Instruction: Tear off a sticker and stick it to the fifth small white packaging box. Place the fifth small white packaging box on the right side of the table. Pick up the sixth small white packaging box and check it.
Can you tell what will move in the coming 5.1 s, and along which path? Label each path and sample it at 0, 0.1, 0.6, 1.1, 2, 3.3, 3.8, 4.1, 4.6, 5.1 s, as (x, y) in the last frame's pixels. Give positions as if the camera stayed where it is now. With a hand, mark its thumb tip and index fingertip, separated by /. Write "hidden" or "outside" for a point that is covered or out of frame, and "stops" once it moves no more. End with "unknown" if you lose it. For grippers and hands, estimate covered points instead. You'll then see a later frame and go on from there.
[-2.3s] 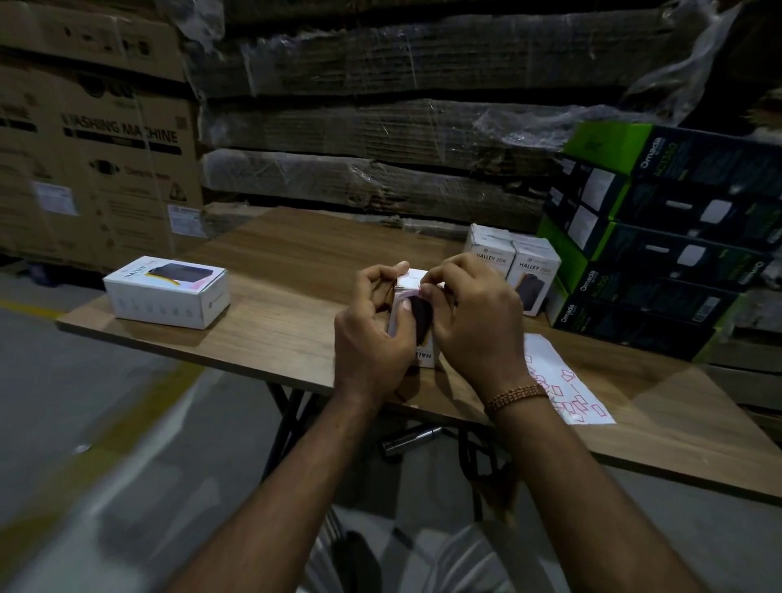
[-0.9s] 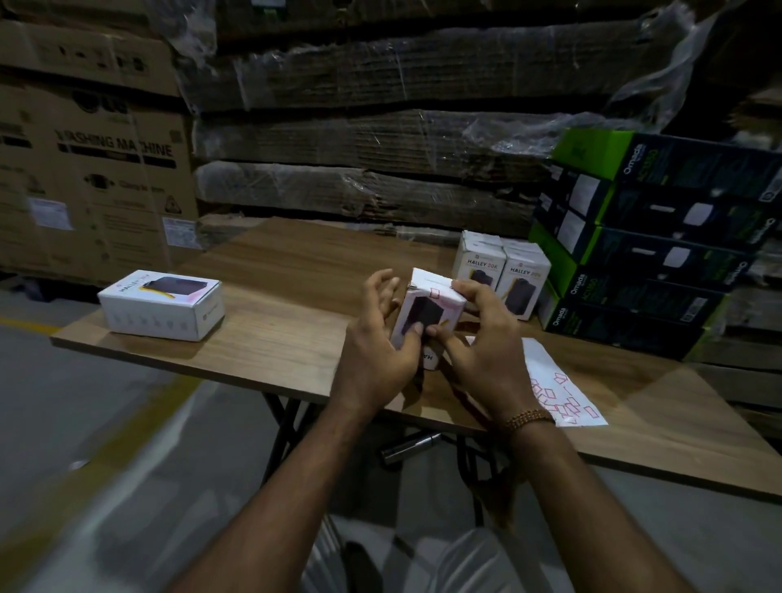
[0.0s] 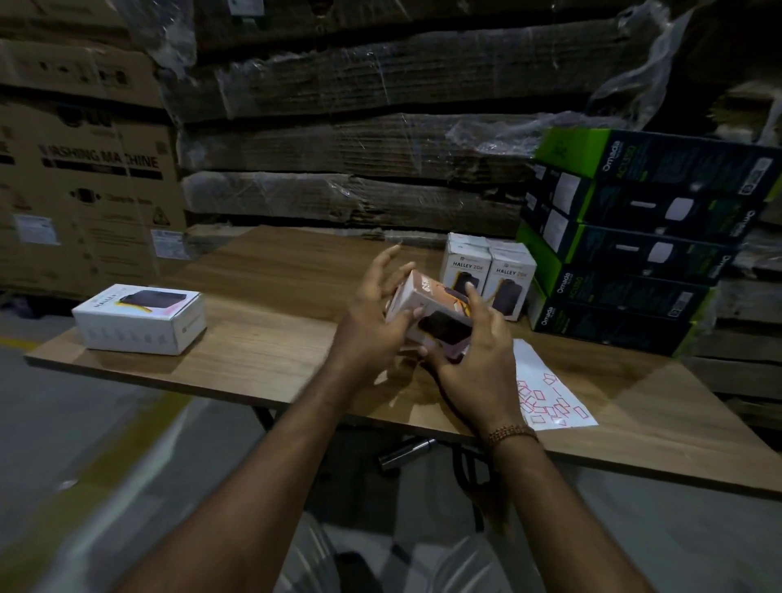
small white Halley 20K box: (434, 315) (436, 312) (471, 315) (468, 299) (467, 291) stops
small white Halley 20K box: (139, 318) (139, 318) (139, 318) (139, 318) (139, 318) (139, 318) (139, 318) (139, 318) (170, 312) (302, 313)
left hand: (418, 311)/(394, 246) (429, 305)/(409, 237) (472, 312)/(457, 253) (450, 327)/(436, 303) (450, 320)/(429, 295) (429, 315)/(408, 301) (330, 289)/(322, 280) (174, 285)/(93, 274) (212, 313)/(112, 286) (301, 378)/(276, 267)
right hand: (422, 344)/(472, 288) (424, 352)/(471, 295) (468, 353)/(489, 339) (470, 324)/(487, 315) (473, 312)/(492, 314) (493, 326)/(497, 314) (394, 354)/(424, 335) (336, 370)/(354, 377) (318, 368)/(348, 378) (359, 333)/(372, 326)

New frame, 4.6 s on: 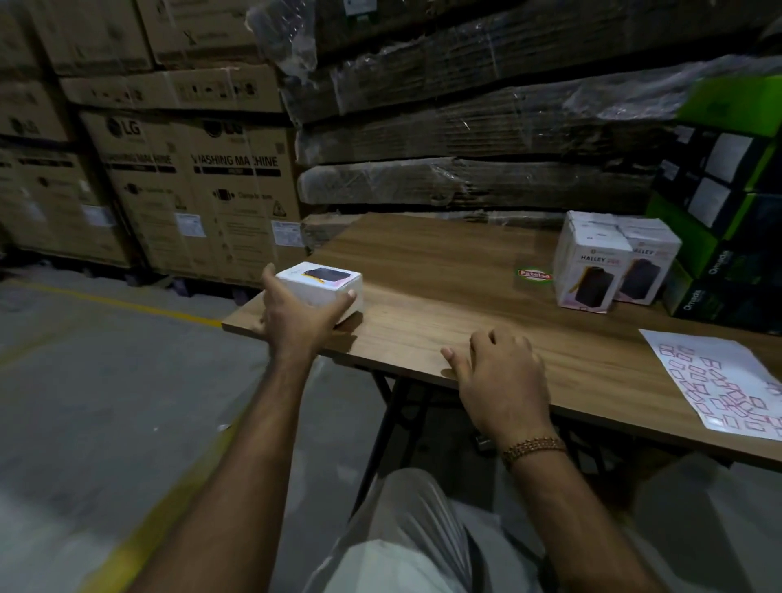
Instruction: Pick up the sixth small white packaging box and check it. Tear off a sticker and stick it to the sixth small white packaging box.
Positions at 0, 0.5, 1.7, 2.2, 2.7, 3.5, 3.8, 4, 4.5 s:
small white Halley 20K box: (318, 291) (431, 293) (506, 301) (515, 302) stops
white sheet of red-bordered stickers: (721, 383) (721, 383) (721, 383) (721, 383) (721, 383) (698, 391) (688, 391) stops
left hand: (357, 292)/(278, 269) (434, 351)/(412, 251) (505, 339)/(481, 285) (553, 327)/(524, 287) (655, 357)/(666, 290) (678, 376)/(620, 285) (667, 372)/(618, 284) stops
right hand: (450, 343)/(474, 355) (492, 312)/(498, 306) (516, 331)/(535, 281) (594, 330)/(593, 314) (710, 388)/(723, 379) (678, 346)/(662, 330) (668, 355)/(640, 345) (658, 352)/(639, 351) (659, 349)/(640, 350)

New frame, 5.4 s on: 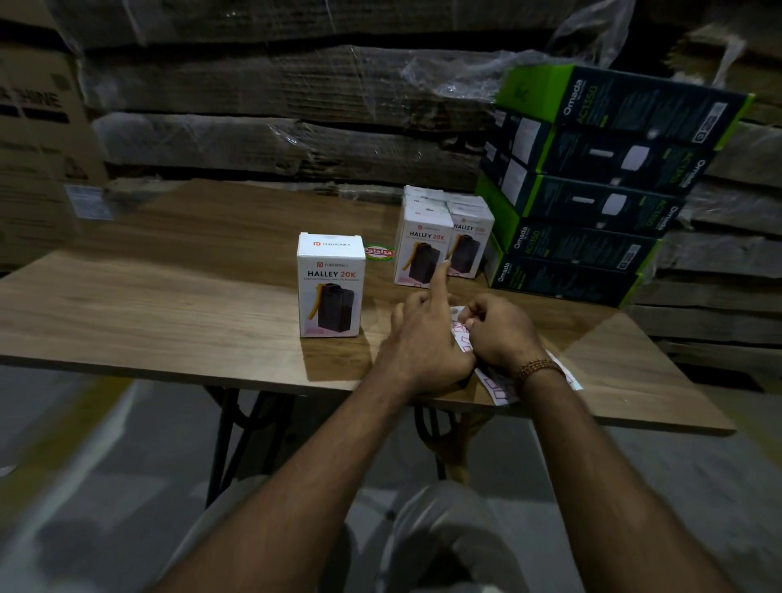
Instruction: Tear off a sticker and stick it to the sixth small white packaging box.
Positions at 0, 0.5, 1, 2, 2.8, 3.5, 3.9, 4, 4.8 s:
small white Halley 20K box: (331, 285) (331, 285) (342, 286) (350, 299) (338, 294) (338, 280) (340, 284) (339, 284) (348, 296)
white sheet of red-bordered stickers: (491, 363) (513, 356) stops
left hand: (475, 353)/(443, 259) (311, 281)/(244, 234) (336, 315)/(311, 265) (339, 328)/(316, 275) (301, 246)/(313, 281) (323, 268)/(311, 262) (334, 318)/(313, 261) (343, 314)/(317, 260) (304, 274)/(316, 269)
right hand: (473, 319)/(464, 320) (451, 302)/(449, 288) (352, 320)/(370, 260) (354, 321)/(379, 273) (356, 308)/(368, 289) (369, 296)/(373, 284) (353, 328)/(380, 295) (345, 329)/(377, 297) (348, 320)/(380, 261)

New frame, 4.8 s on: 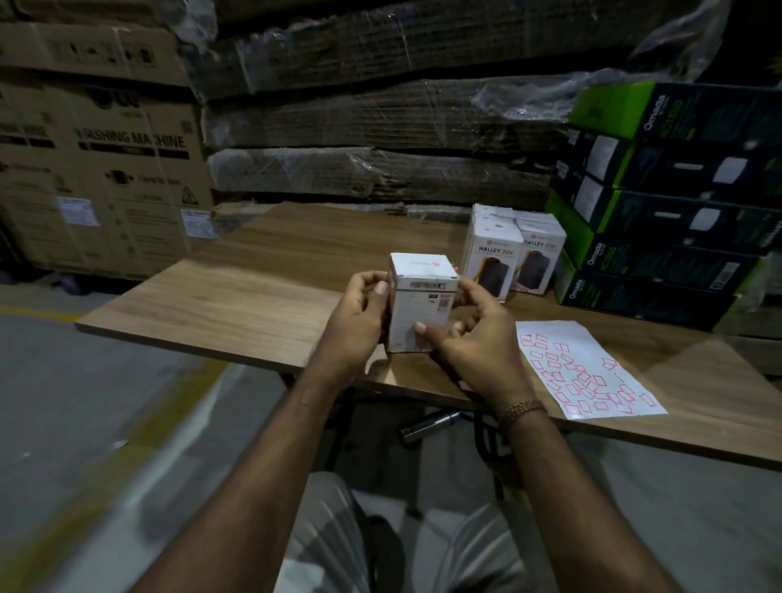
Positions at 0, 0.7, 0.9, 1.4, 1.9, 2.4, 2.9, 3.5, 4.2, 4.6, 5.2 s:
white sheet of red-bordered stickers: (582, 369) (582, 369) (582, 369) (568, 375) (565, 386) (572, 381) stops
left hand: (382, 282)/(391, 278) (337, 303)/(294, 270) (468, 332)/(467, 298) (520, 349)/(515, 255) (534, 347)/(498, 261) (537, 355)/(503, 267) (534, 358)/(502, 269) (535, 353)/(499, 267) (537, 358)/(495, 267) (539, 358)/(496, 268) (525, 316)/(525, 281)
right hand: (419, 326)/(451, 273) (459, 292)/(472, 290) (543, 315)/(533, 309) (540, 335)/(529, 327) (528, 332)/(529, 333) (525, 329)/(535, 341) (526, 327)/(542, 337) (527, 330)/(538, 345) (528, 325)/(527, 333) (536, 322)/(533, 330) (550, 317)/(547, 320)

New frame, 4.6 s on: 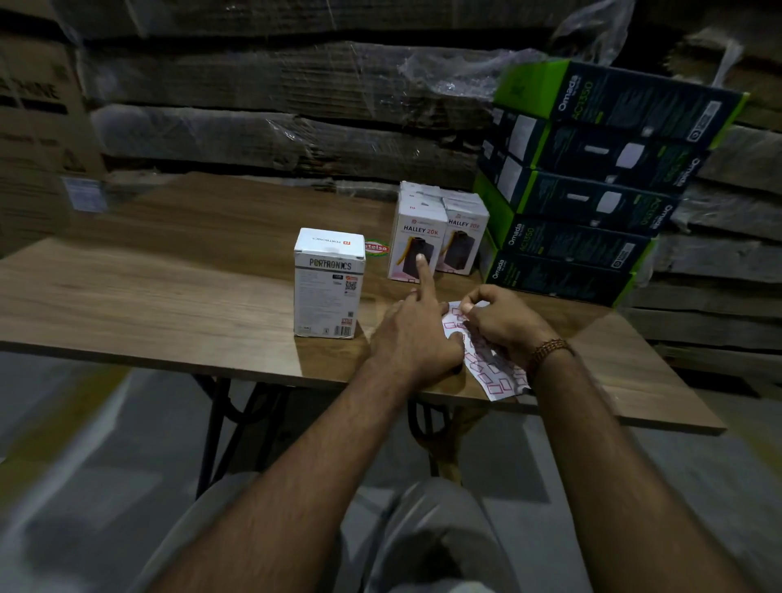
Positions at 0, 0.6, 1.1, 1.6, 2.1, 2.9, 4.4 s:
small red-bordered sticker: (466, 308) (465, 299) (433, 268) (350, 235) (335, 249) (326, 249) (327, 251)
left hand: (461, 339)/(420, 249) (448, 297)/(447, 261) (377, 256)/(387, 237) (305, 255)/(309, 235) (320, 264)/(314, 241) (321, 266)/(309, 236) (330, 261)/(269, 211)
right hand: (460, 303)/(457, 311) (472, 298)/(470, 300) (445, 268)/(443, 267) (360, 229)/(352, 229) (341, 240)/(332, 242) (323, 240)/(312, 233) (328, 243)/(335, 222)

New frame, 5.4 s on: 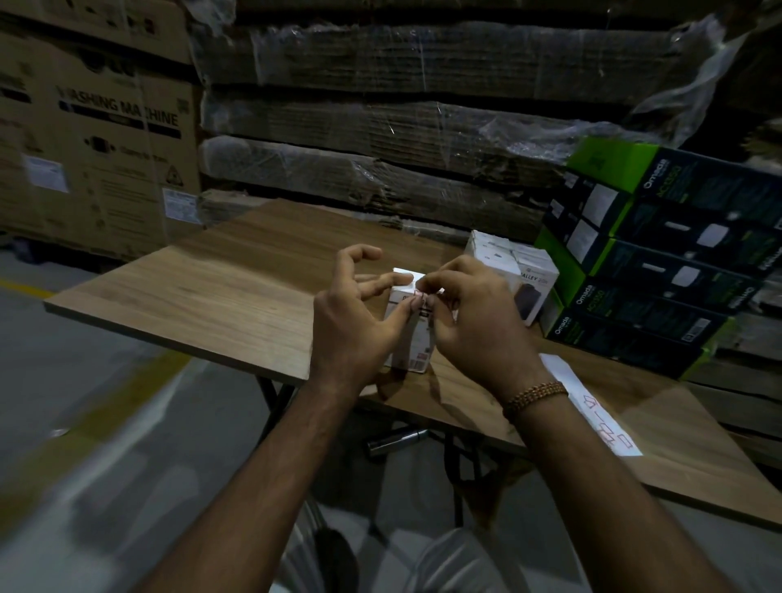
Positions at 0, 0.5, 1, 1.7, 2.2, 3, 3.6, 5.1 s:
left hand: (417, 305)/(376, 255) (421, 296)/(371, 238) (413, 320)/(366, 237) (411, 319)/(367, 236) (413, 320)/(369, 238) (413, 320)/(370, 238) (401, 330)/(376, 249) (394, 294)/(393, 300)
right hand: (426, 299)/(422, 284) (429, 302)/(424, 285) (419, 297)/(425, 287) (411, 293)/(423, 285) (414, 297)/(423, 280) (421, 302)/(422, 289) (439, 335)/(460, 290) (436, 333)/(460, 299)

